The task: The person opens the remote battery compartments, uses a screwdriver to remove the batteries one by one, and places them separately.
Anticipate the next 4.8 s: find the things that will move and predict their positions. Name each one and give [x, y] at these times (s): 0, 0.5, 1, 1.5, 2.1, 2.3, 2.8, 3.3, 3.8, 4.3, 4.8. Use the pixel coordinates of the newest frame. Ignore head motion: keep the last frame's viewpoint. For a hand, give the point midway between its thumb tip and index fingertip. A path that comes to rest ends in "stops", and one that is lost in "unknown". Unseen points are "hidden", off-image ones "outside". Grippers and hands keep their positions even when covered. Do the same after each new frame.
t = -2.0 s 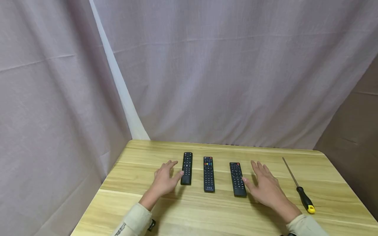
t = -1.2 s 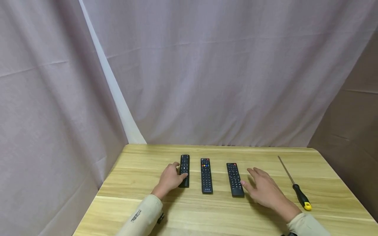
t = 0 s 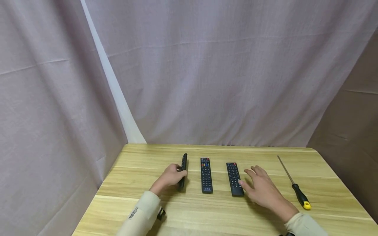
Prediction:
black remote control: [183, 171] [180, 169] [180, 169] [183, 168] [191, 168] [191, 169] [191, 170] [191, 170] [189, 171] [184, 171] [180, 170]
black battery cover: hidden [180, 182] [190, 178] [194, 178] [202, 177] [201, 178] [201, 179] [202, 180] [201, 182] [196, 181] [195, 182]
left hand: [191, 171] [191, 168] [189, 168] [193, 166] [199, 166] [199, 167] [199, 168] [199, 168] [198, 168] [192, 168] [188, 167]
right hand: [247, 175] [246, 175] [240, 180] [226, 179] [204, 174] [204, 176] [204, 177] [204, 177] [204, 178] [208, 181] [208, 185]

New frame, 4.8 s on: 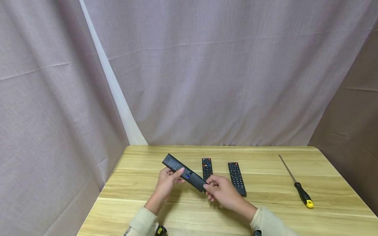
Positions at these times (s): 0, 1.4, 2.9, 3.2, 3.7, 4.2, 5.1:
black remote control: [182, 171] [166, 172] [162, 171] stops
black battery cover: [197, 182] [192, 188] [193, 182] stops
left hand: [190, 168] [174, 169] [170, 168] stops
right hand: [210, 186] [201, 194] [196, 195] [196, 195] [208, 188] [240, 183] [286, 175]

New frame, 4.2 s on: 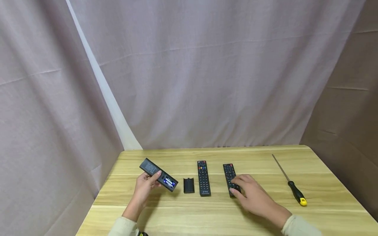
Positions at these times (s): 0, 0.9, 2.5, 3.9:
right hand: [236, 184] [280, 174] [294, 186] unknown

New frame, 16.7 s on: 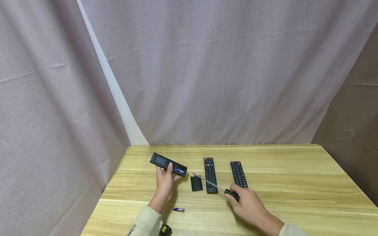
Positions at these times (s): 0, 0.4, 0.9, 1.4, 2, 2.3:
screwdriver with black and yellow handle: [224, 191] [222, 190] [220, 190] [218, 189] [217, 187] hidden

